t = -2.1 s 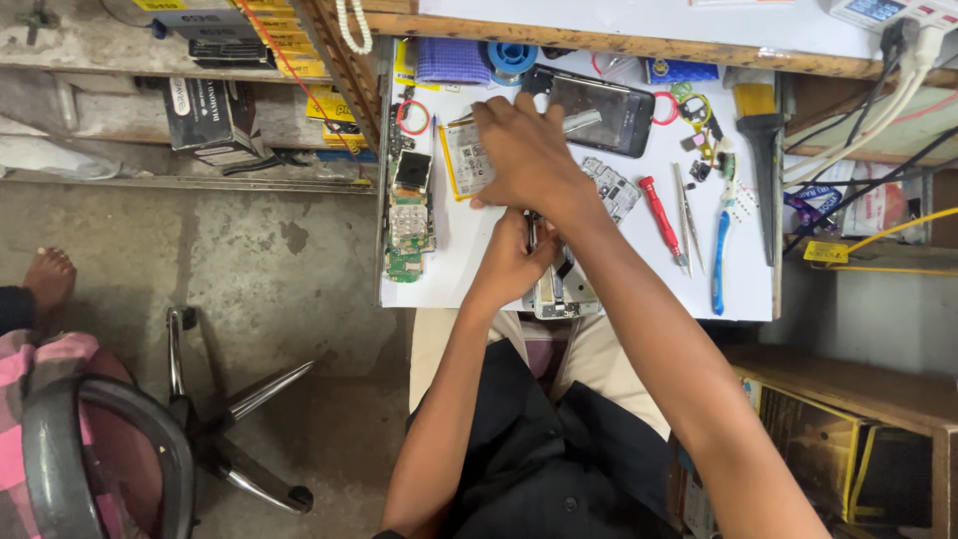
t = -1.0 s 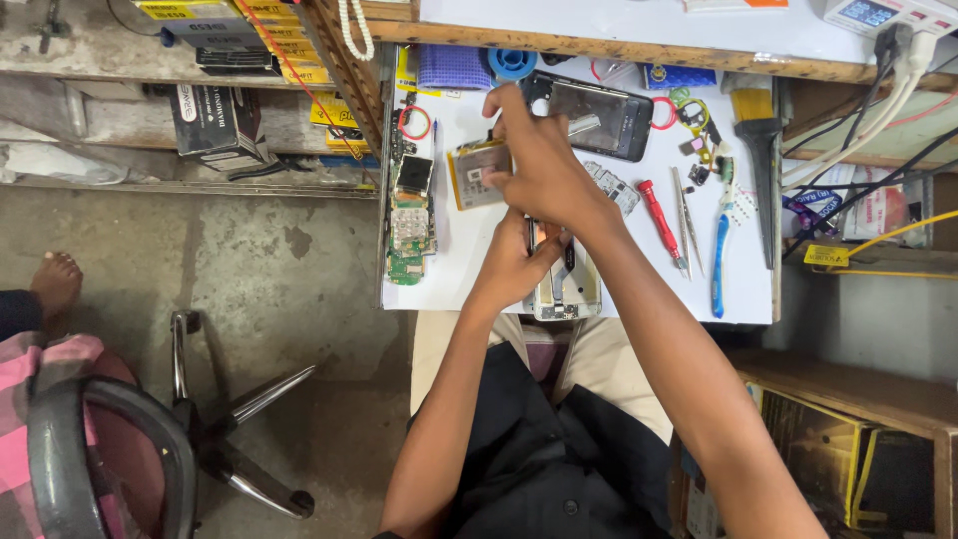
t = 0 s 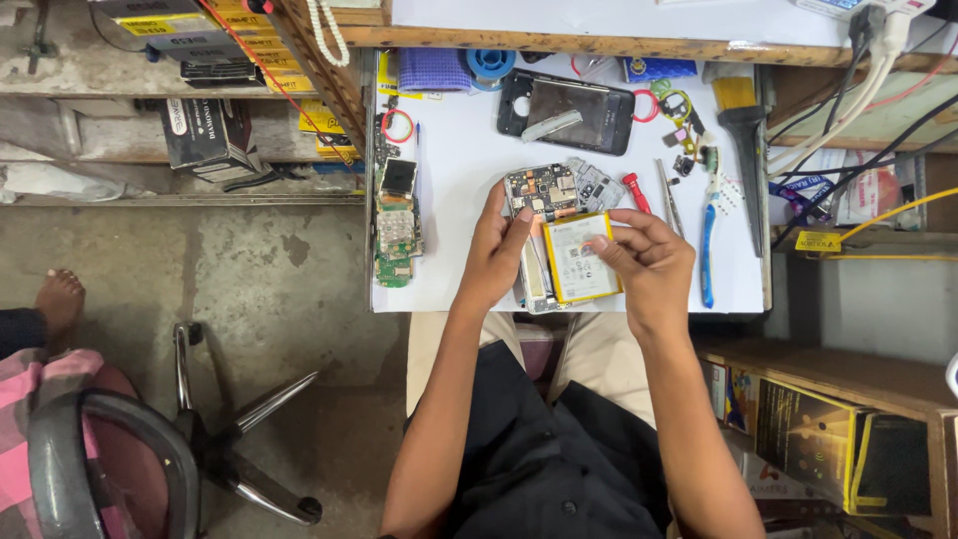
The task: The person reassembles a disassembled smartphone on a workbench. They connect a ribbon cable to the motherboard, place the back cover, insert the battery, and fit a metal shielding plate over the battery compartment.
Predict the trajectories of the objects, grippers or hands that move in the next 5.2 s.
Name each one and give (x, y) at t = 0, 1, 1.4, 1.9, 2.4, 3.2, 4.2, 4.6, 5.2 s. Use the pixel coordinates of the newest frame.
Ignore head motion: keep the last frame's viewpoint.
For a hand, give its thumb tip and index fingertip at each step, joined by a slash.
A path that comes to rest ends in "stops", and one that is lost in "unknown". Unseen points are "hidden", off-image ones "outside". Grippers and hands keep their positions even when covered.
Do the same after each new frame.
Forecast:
yellow-edged phone battery: (582, 258) (553, 263) (550, 258) (549, 258) (546, 255) (549, 250) (548, 252) (551, 257) (553, 261)
left hand: (535, 208)/(528, 167) (523, 216)/(524, 166) (522, 216)/(514, 160) (541, 236)/(512, 163) (540, 234)/(515, 163) (545, 239)/(507, 160) (548, 234)/(512, 157) (553, 241)/(524, 161) (556, 244)/(526, 165)
right hand: (596, 242)/(608, 214) (561, 252)/(581, 221) (554, 245)/(577, 216) (552, 247)/(586, 222) (553, 245)/(567, 231) (562, 264)/(572, 246) (546, 282)/(572, 242) (572, 224)/(571, 213) (568, 217)/(566, 208)

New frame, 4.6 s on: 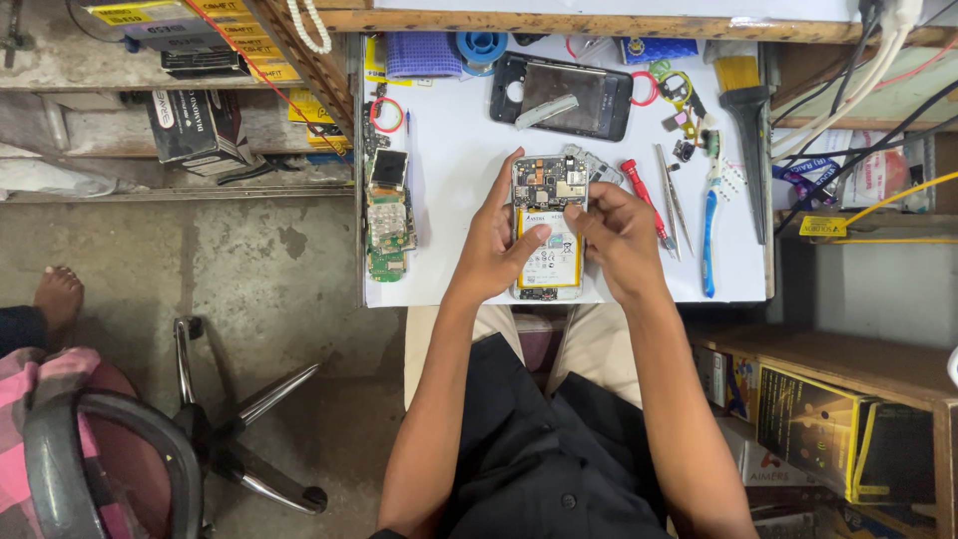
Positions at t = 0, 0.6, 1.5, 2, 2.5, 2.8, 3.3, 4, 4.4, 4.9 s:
right hand: (570, 212)/(569, 201) (566, 205)/(563, 196) (568, 209)/(559, 193) (569, 213)/(561, 191) (567, 218)/(560, 196) (564, 216)/(557, 194) (566, 212)/(557, 196) (559, 207)/(552, 187) stops

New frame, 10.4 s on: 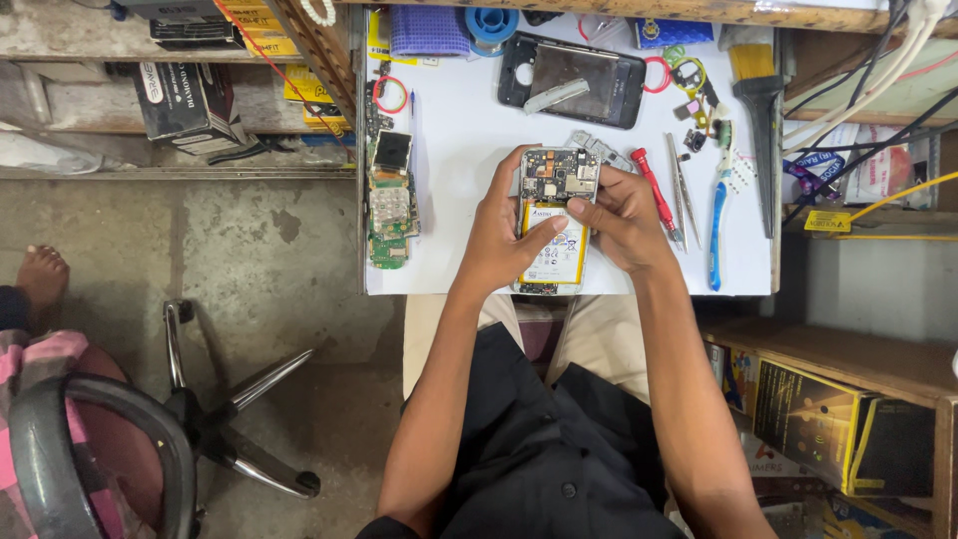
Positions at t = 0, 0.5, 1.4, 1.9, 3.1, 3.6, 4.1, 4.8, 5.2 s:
silver metal shielding plate: (575, 79) (575, 79) (575, 79) (575, 79) (575, 85) (574, 89) (600, 62) (653, 68) (693, 123)
right hand: (563, 201)/(551, 169) (561, 230)/(553, 167) (562, 218)/(563, 153) (604, 50)/(624, 36) (595, 53)/(623, 56) (606, 52)/(611, 58) (643, 11)/outside (717, 36)/(715, 28) (723, 67)/(716, 62)

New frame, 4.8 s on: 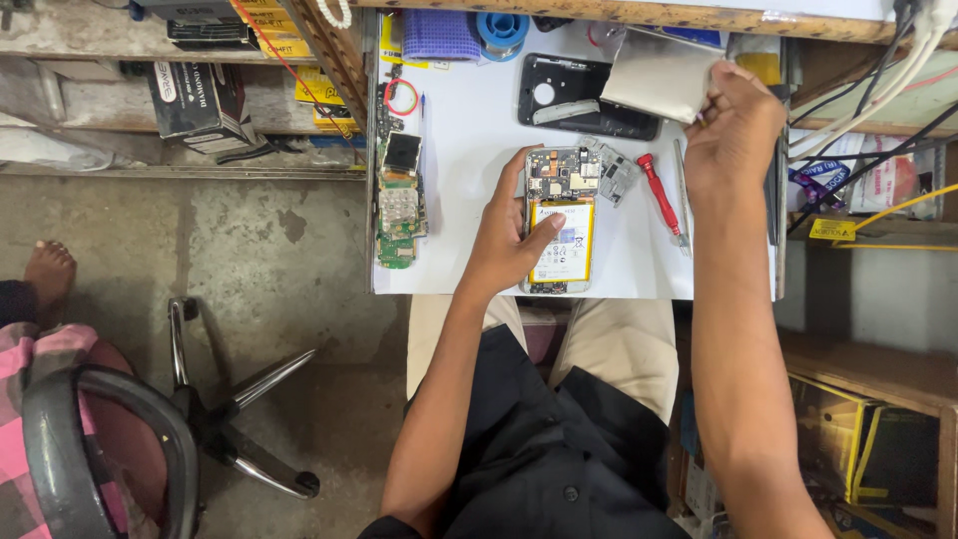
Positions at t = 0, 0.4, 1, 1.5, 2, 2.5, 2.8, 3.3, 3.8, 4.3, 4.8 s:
silver metal shielding plate: (660, 75) (700, 130) (700, 209) (671, 230) (605, 225) (596, 220) (597, 223) (590, 222) (589, 217) (589, 216) (594, 223)
right hand: (725, 45)/(723, 37) (730, 76)/(723, 70) (756, 148)/(693, 147) (669, 206)/(696, 133) (587, 193)/(648, 154) (575, 196)/(638, 140) (591, 189)/(645, 135) (606, 187)/(651, 154) (552, 256)/(623, 188) (556, 253)/(624, 190) (558, 258)/(637, 184)

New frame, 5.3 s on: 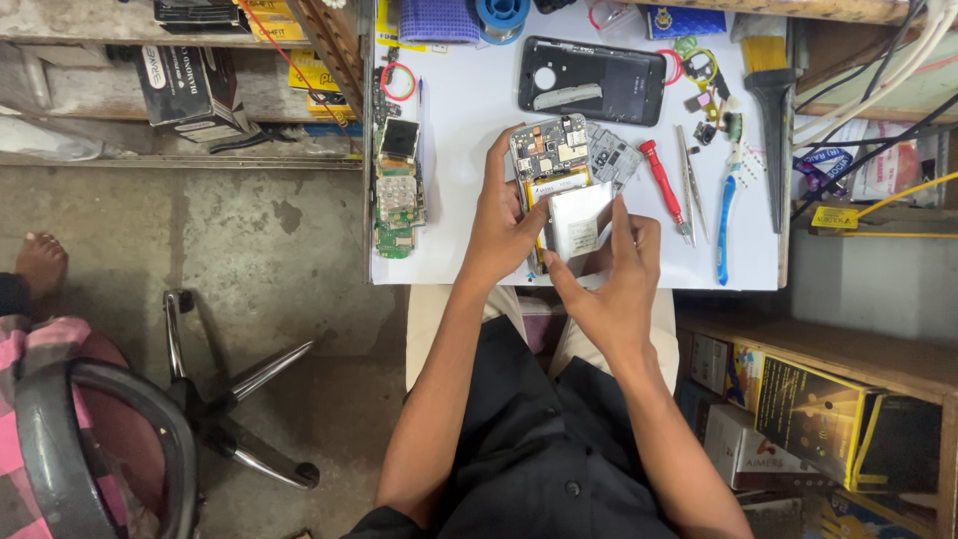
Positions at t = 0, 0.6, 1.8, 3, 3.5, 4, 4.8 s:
yellow-edged phone battery: (548, 210) (539, 228) hidden hidden hidden hidden hidden
silver metal shielding plate: (584, 223) (575, 218) (562, 210) stops
left hand: (552, 201)/(516, 123) (538, 182)/(516, 127) (500, 168)/(513, 130) (539, 193)/(510, 127) stops
right hand: (552, 259)/(620, 197) (549, 250)/(608, 194) (536, 240)/(561, 198) (537, 250)/(550, 209) (578, 209)/(596, 177) (547, 239)/(594, 180) (573, 232)/(589, 176)

